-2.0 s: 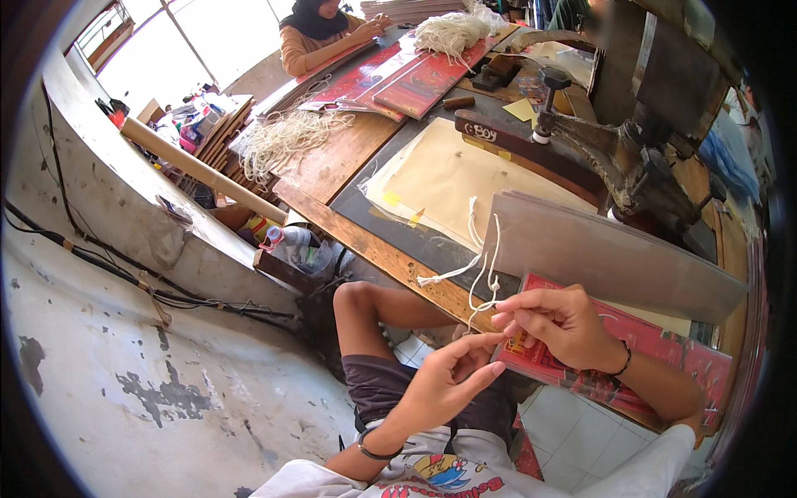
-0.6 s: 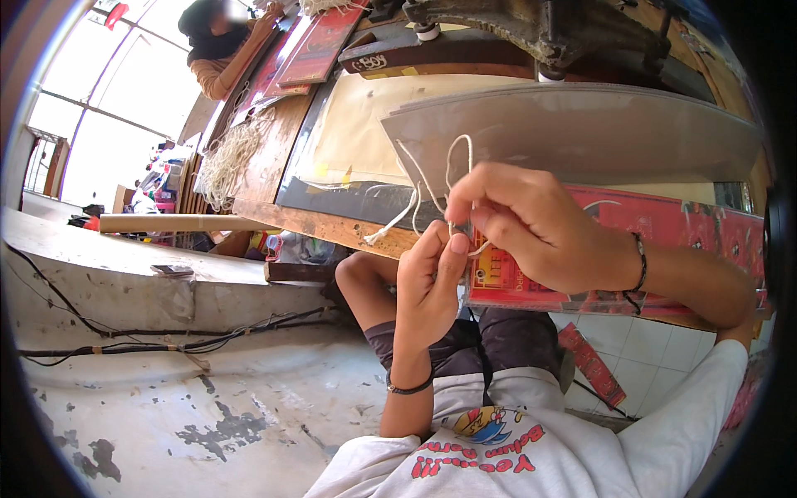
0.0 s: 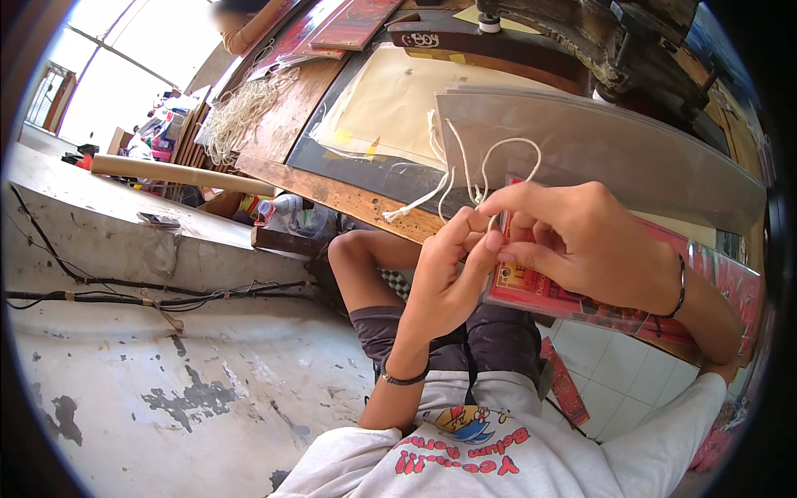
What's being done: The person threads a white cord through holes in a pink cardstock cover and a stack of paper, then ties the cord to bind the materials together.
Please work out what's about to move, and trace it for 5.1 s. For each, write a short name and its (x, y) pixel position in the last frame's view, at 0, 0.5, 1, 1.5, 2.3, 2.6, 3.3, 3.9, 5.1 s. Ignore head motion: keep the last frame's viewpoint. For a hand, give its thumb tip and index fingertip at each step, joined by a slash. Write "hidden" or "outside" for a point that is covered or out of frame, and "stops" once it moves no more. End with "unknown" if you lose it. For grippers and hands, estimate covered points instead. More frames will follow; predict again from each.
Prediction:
white cord: (492, 174) (488, 214) (491, 244) (504, 256) (506, 275) (510, 271) (507, 273) (493, 264) (493, 278)
left hand: (501, 243)/(496, 231) (515, 313)/(483, 237) (507, 296)/(472, 269) (512, 291)/(470, 259) (499, 281)/(477, 251) (498, 280)/(476, 252) (496, 277)/(476, 250) (457, 271)/(442, 256) (406, 325)/(405, 317)
right hand: (513, 247)/(496, 213) (512, 241)/(491, 230) (518, 264)/(507, 251) (521, 260)/(521, 251) (533, 272)/(532, 271) (533, 266)/(528, 272) (527, 281)/(525, 282) (533, 244)/(524, 249) (514, 235)/(501, 214)

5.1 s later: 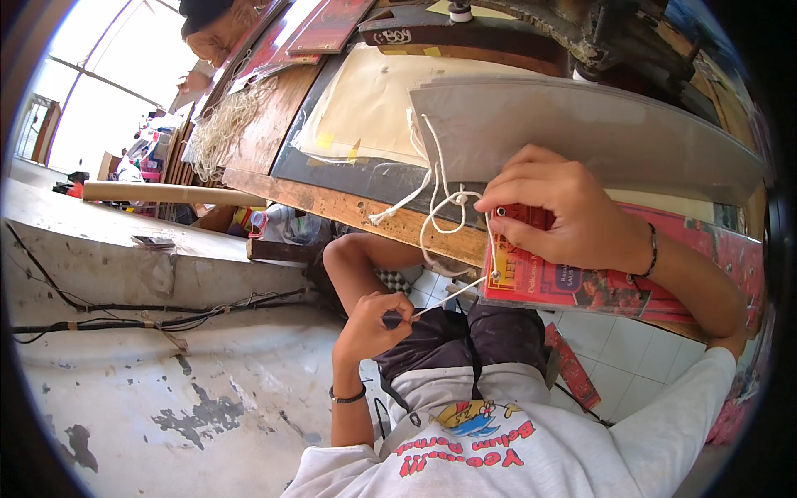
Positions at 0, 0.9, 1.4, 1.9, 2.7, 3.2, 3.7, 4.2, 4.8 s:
red printed card in clear plastic: (613, 276) (607, 282) (608, 283) (612, 282) (613, 278) (617, 274) (618, 267) (615, 262) (610, 257)
white cord: (488, 271) (484, 277) (497, 250) (506, 245) (509, 236) (505, 237) (508, 237) (507, 228) (501, 245)
left hand: (406, 324)/(404, 317) (367, 304)/(364, 300) (378, 282)/(376, 268) (480, 304)/(473, 264) (468, 292)/(477, 264) (457, 246)/(456, 241) (458, 214)/(466, 209) (465, 200)/(476, 194) (487, 202)/(490, 186)
right hand: (505, 227)/(489, 206) (505, 213)/(486, 195) (498, 213)/(494, 202) (503, 220)/(499, 205) (513, 192)/(500, 184) (507, 195)/(497, 182) (511, 214)/(507, 196) (513, 191)/(505, 182) (518, 188)/(504, 183)

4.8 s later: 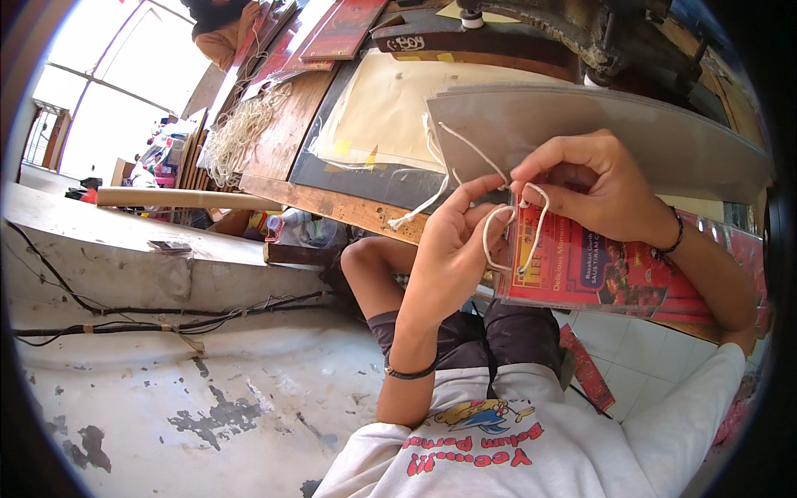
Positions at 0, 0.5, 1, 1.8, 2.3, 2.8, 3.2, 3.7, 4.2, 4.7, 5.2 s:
red printed card in clear plastic: (623, 259) (627, 256) (623, 251) (620, 257) (628, 266) (618, 293) (620, 293) (623, 284) (633, 289) stops
white cord: (517, 249) (525, 241) (527, 234) (522, 231) (491, 240) (473, 269) (472, 297) (448, 303) (530, 239) (507, 243) (494, 221)
left hand: (503, 206)/(505, 190) (509, 210)/(478, 184) (522, 221)/(486, 184) (517, 201)/(492, 168) (460, 223)/(428, 207) (434, 275)/(403, 262) (398, 319)/(402, 297) (355, 310)/(355, 301) (474, 267)/(493, 232) (486, 247)/(483, 225) (495, 238)/(489, 214)
right hand: (533, 193)/(519, 188) (548, 186)/(542, 180) (553, 185)/(556, 183) (556, 191)/(549, 188) (555, 195)/(537, 192) (510, 267)/(498, 248) (505, 247)/(502, 235) (520, 206)/(512, 197) (527, 230)/(517, 215) (518, 231)/(512, 223) (510, 251)/(509, 241)

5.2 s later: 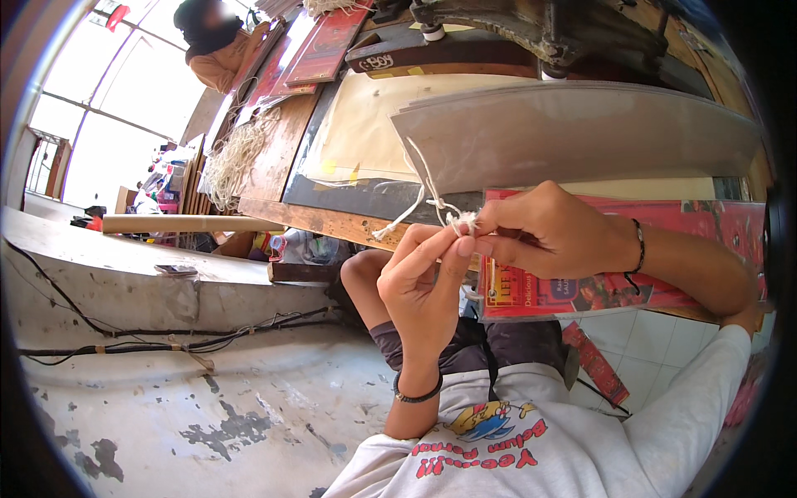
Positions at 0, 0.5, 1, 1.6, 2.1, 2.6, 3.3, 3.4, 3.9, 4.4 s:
white cord: (466, 224) (481, 237) (474, 284) (474, 277) (472, 250) (474, 242) (471, 256) (470, 257) (471, 251) (468, 243)
left hand: (469, 241)/(461, 217) (464, 250)/(462, 241) (471, 268)/(467, 268) (469, 263)/(465, 264) (466, 255)/(459, 252) (469, 259)/(469, 248) (458, 240)/(447, 233) (458, 239)/(448, 237) (458, 237)/(455, 238) (464, 247)/(461, 229)
right hand: (483, 251)/(483, 242) (478, 262)/(457, 210) (486, 275)/(471, 261) (482, 263)/(475, 247) (481, 248)/(484, 233) (483, 209)/(486, 197) (480, 250)/(476, 234) (480, 250)/(477, 234) (483, 246)/(481, 234) (485, 248)/(489, 235)

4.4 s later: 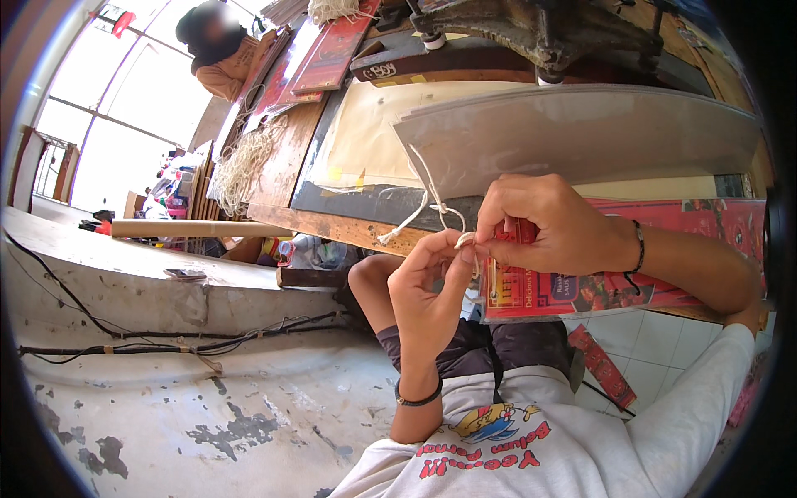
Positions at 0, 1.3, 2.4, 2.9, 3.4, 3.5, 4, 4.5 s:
white cord: (471, 247) (476, 245) (487, 261) (477, 263) (473, 268) (470, 263) (445, 248) (434, 253)
left hand: (466, 250)/(464, 233) (470, 243)/(461, 229) (477, 253)/(463, 217) (465, 250)/(460, 224) (458, 250)/(457, 240) (454, 248)/(452, 242) (400, 242)/(401, 237) (373, 245)/(381, 236)
right hand: (487, 251)/(490, 238) (490, 235)/(486, 223) (484, 246)/(477, 235) (483, 252)/(482, 247) (481, 264)/(480, 251) (484, 263)/(482, 243) (481, 263)/(480, 249) (484, 264)/(484, 254)

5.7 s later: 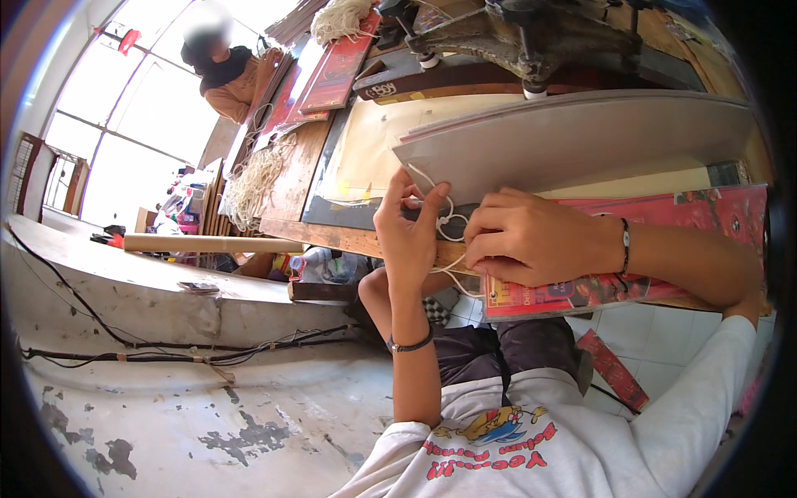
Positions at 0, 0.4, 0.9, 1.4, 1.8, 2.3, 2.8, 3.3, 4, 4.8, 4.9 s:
red printed card in clear plastic: (610, 284) (606, 282) (602, 282) (596, 281) (594, 277) (593, 273) (601, 265) (519, 168) (545, 140) (526, 146) (526, 146)
white cord: (456, 274) (455, 273) (457, 271) (458, 273) (458, 273) (450, 265) (488, 214) (422, 191) (444, 176) (418, 221) (418, 221)
stack of corded red cards with grey backs: (575, 144) (573, 166) (576, 193) (564, 195) (560, 144) (459, 123) stops
left hand: (448, 185)/(426, 167) (446, 196)/(426, 183) (443, 216)/(441, 195) (443, 215)/(437, 196) (446, 185)/(426, 179) (510, 335)/(518, 289) (497, 273)/(516, 242) (441, 188)/(398, 145) (470, 203)/(420, 149) (299, 187)/(259, 188) (297, 185)/(257, 186)
right hand: (485, 272)/(483, 263) (486, 272)/(485, 264) (491, 279)/(482, 272) (494, 279)/(483, 274) (490, 272)/(478, 266) (480, 235)/(474, 236) (558, 285)/(548, 217) (632, 118)/(621, 99) (473, 243)/(470, 234) (437, 275)/(445, 261) (434, 279)/(441, 264)

